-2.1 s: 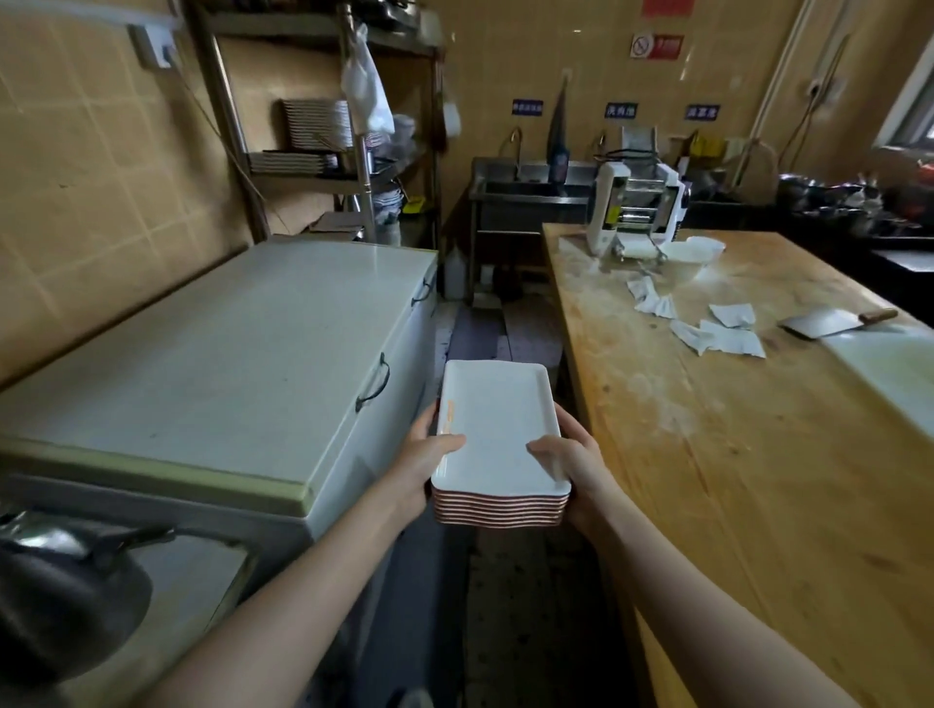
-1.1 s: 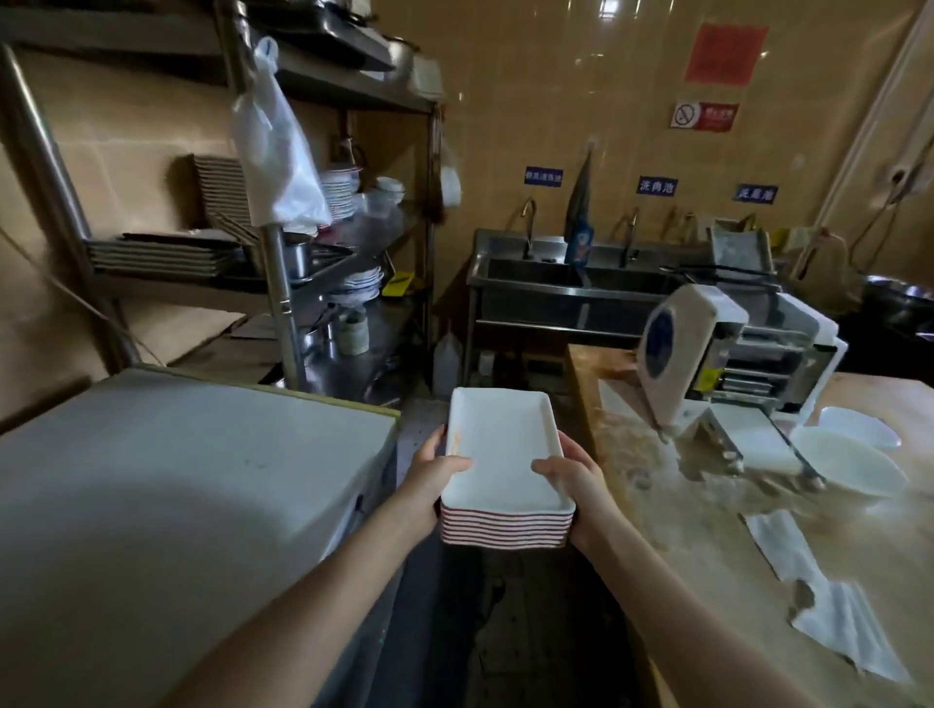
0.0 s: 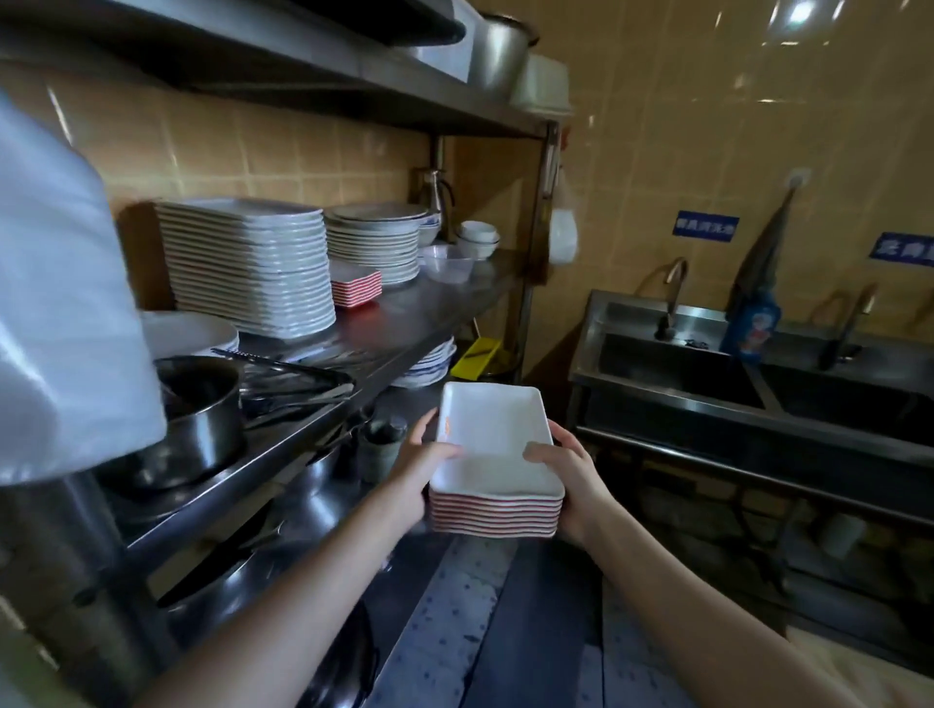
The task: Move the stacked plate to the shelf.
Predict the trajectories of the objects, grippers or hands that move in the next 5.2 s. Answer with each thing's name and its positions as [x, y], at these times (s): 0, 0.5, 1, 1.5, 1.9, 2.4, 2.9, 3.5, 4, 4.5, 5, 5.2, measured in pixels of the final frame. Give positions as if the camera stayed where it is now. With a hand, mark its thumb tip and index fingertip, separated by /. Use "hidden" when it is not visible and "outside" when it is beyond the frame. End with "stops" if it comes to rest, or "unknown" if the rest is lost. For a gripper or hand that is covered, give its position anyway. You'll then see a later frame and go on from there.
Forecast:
stack of red-and-white rectangular plates: [495, 457] [484, 325] [425, 278] [380, 252] [362, 243] [345, 246] [341, 254] [350, 252] [350, 252] [350, 252] hidden hidden
left hand: [459, 454]/[443, 411] [461, 327]/[451, 302] [405, 282]/[389, 266] [363, 252]/[349, 235] [352, 249]/[337, 238] [348, 243]/[309, 241] [339, 245]/[308, 248] [358, 269]/[335, 262] [364, 306]/[339, 296] [390, 379]/[359, 378] [583, 541]/[574, 568] [700, 626]/[724, 681]
right hand: [522, 458]/[530, 423] [509, 323]/[494, 304] [445, 271]/[434, 260] [397, 244]/[377, 235] [376, 237]/[358, 228] [362, 239]/[340, 228] [355, 243]/[339, 239] [378, 254]/[366, 255] [404, 278]/[390, 276] [381, 317]/[366, 319] [426, 455]/[411, 472] [469, 535]/[463, 572]

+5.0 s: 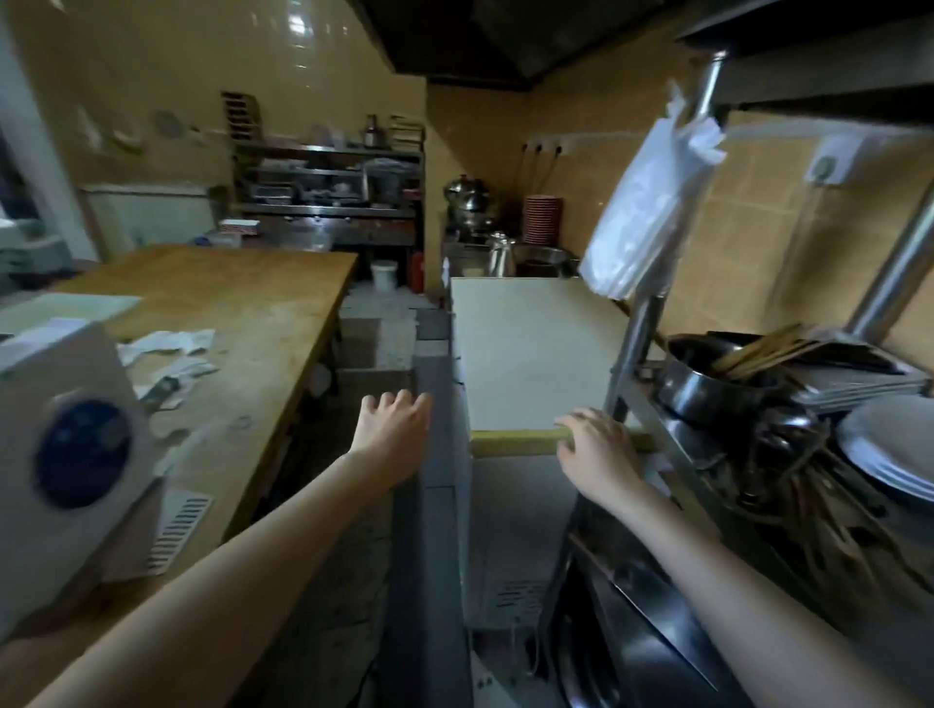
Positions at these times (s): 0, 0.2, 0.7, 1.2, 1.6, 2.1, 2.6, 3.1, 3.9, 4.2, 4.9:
left hand: [419, 423]/[422, 403] [349, 407]/[347, 386] [287, 326]/[286, 312] [330, 261]/[328, 253] [360, 222]/[359, 217] [352, 209]/[352, 206] [362, 209]/[362, 206] [365, 203]/[364, 201] [353, 199]/[350, 198] [333, 199]/[329, 200] [298, 208]/[292, 209]
right hand: [562, 436]/[553, 414] [490, 412]/[480, 394] [419, 312]/[413, 298] [416, 264]/[411, 253] [420, 233]/[416, 225] [399, 216]/[396, 210] [396, 212]/[393, 207] [402, 205]/[399, 201] [381, 198]/[378, 196] [360, 197]/[356, 196] [315, 207]/[308, 206]

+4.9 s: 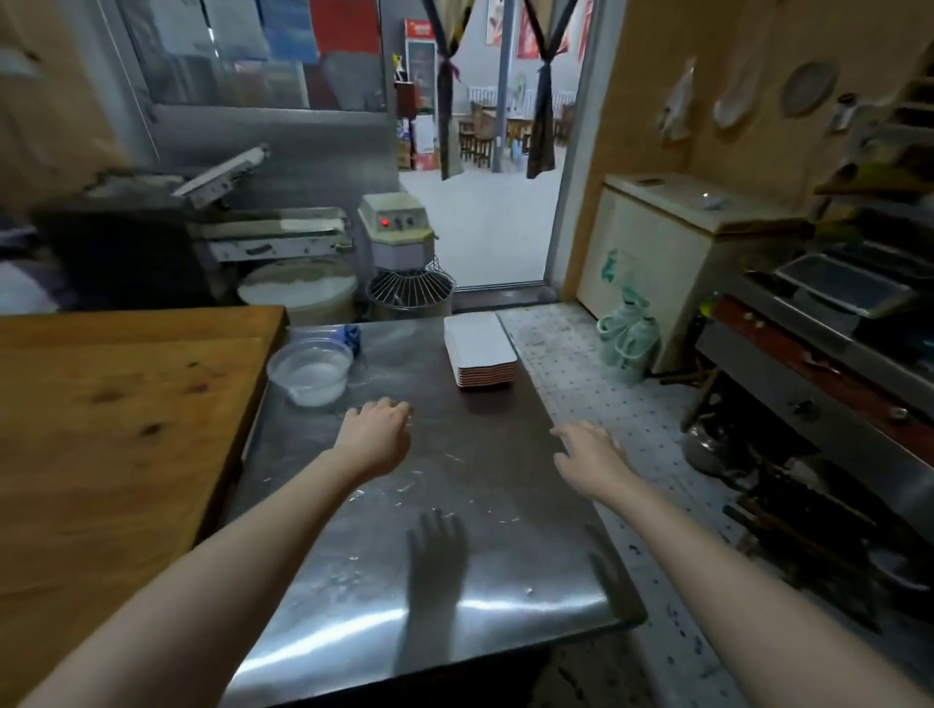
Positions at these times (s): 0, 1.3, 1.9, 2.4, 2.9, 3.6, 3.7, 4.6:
stack of red-and-white rectangular plates: [480, 349] [479, 349] [481, 364] [486, 409] [489, 447] [491, 441] [491, 428] outside
left hand: [406, 425]/[407, 409] [462, 346]/[457, 334] [460, 368]/[457, 351] [459, 414]/[457, 394] [459, 455]/[453, 421] [478, 422]/[455, 401] [476, 413]/[453, 391] outside
right hand: [561, 452]/[551, 425] [501, 342]/[495, 333] [506, 362]/[501, 347] [514, 408]/[508, 389] [520, 450]/[518, 416] [509, 436]/[506, 403] [509, 424]/[504, 389] [207, 646]/[108, 615]

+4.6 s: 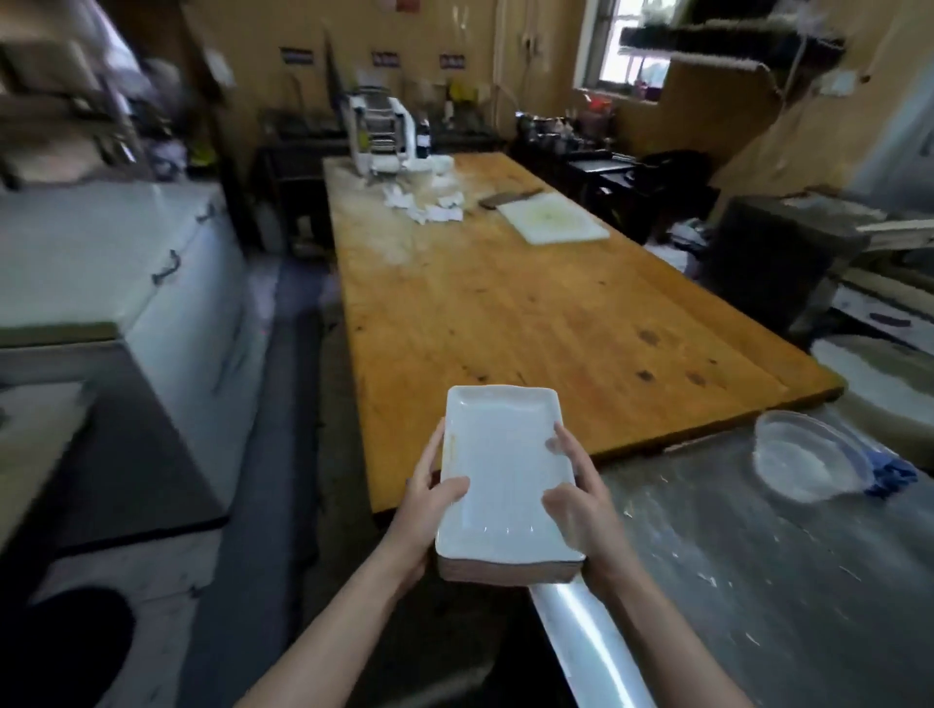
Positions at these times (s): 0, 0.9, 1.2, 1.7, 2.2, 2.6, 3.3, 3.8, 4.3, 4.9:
stack of red-and-white rectangular plates: [506, 482] [210, 334] [210, 268] [225, 208] [253, 164] [271, 134] [253, 93] [233, 85] [191, 69] [137, 49]
left hand: [473, 481]/[454, 421] [175, 332]/[153, 297] [181, 268]/[165, 238] [203, 206]/[192, 184] [238, 162]/[230, 149] [256, 134]/[248, 124] [240, 91]/[233, 82] [220, 86]/[211, 77] [181, 68]/[165, 59] [127, 47]/[115, 40]
right hand: [549, 502]/[547, 431] [235, 332]/[239, 289] [231, 268]/[235, 232] [239, 207]/[243, 183] [262, 162]/[265, 144] [276, 129]/[277, 116] [257, 87]/[257, 79] [241, 80]/[233, 76] [198, 62]/[189, 57] [144, 45]/[135, 38]

